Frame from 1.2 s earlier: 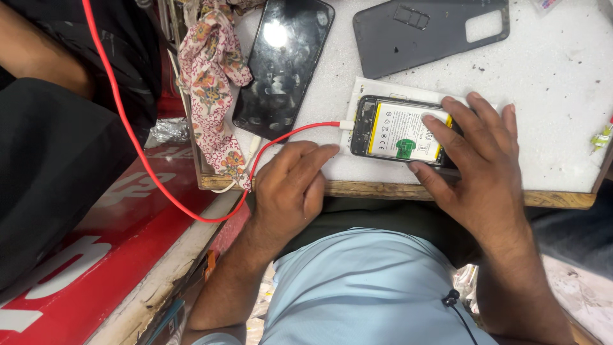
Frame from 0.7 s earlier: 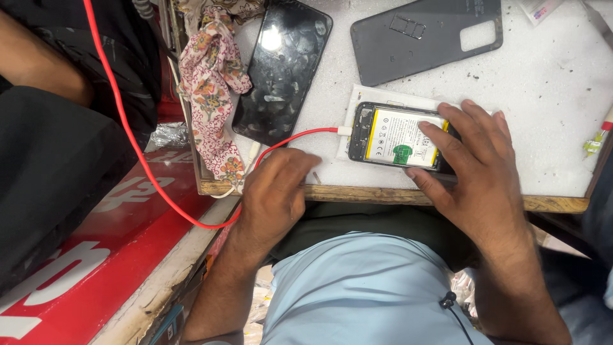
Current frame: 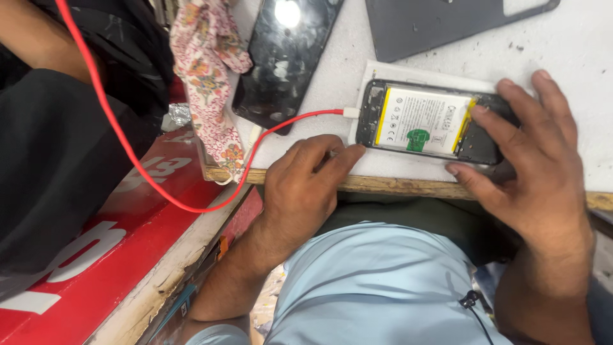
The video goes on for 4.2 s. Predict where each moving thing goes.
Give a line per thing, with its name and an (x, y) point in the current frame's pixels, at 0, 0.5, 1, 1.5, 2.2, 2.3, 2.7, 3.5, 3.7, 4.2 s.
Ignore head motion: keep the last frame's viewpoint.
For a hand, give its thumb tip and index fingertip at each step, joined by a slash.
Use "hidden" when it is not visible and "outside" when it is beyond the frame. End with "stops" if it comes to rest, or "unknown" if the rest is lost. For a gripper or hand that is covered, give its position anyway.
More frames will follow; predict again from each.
opened smartphone with exposed battery: (433, 123) (433, 123) (431, 121) (410, 135) (452, 156) (456, 154) (461, 154) stops
red charging cable: (136, 165) (136, 165) (136, 165) (136, 165) (303, 76) (310, 83) (316, 77) (325, 73) (321, 73) (318, 74)
small metal pry blade: hidden hidden hidden hidden (394, 161) (410, 155) (417, 147) (429, 137) (431, 136) (423, 126)
left hand: (338, 167)/(355, 148) (345, 166)/(369, 145) (345, 156)/(361, 139) (287, 165)/(285, 160) (386, 175)/(387, 160) (401, 169)/(404, 152) (409, 159)/(409, 143) (416, 147)/(420, 134) (417, 144)/(421, 135) (412, 138)/(414, 123)
right hand: (448, 174)/(474, 114) (451, 173)/(477, 117) (446, 175)/(476, 114) (421, 166)/(428, 107) (455, 170)/(452, 125) (454, 169)/(454, 125) (447, 170)/(459, 125) (442, 170)/(459, 122) (438, 172)/(454, 124) (439, 169)/(453, 123)

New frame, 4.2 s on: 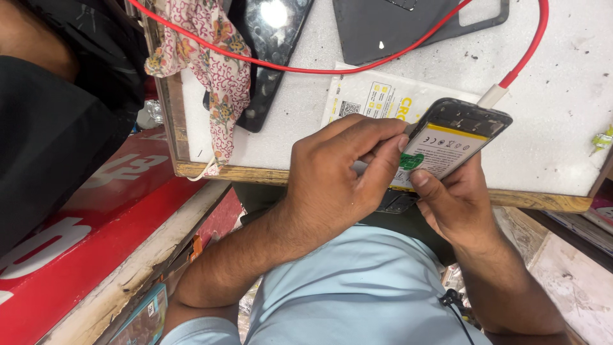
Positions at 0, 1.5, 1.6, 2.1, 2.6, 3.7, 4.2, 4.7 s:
opened smartphone with exposed battery: (438, 156) (433, 160) (433, 159) (432, 159) (425, 165) (416, 162) stops
red charging cable: (311, 71) (311, 74) (314, 72) (308, 74) (317, 69) (283, 77) (287, 75) (288, 72)
left hand: (398, 141)/(400, 126) (401, 141)/(404, 124) (399, 143)/(402, 125) (402, 145)/(403, 131) (345, 128)/(354, 101) (375, 112)/(383, 96) (375, 118)/(387, 95) (380, 115)/(393, 101)
right hand: (418, 172)/(432, 128) (417, 175)/(430, 129) (417, 175)/(428, 130) (415, 175)/(427, 131) (418, 181)/(427, 133) (421, 168)/(419, 125) stops

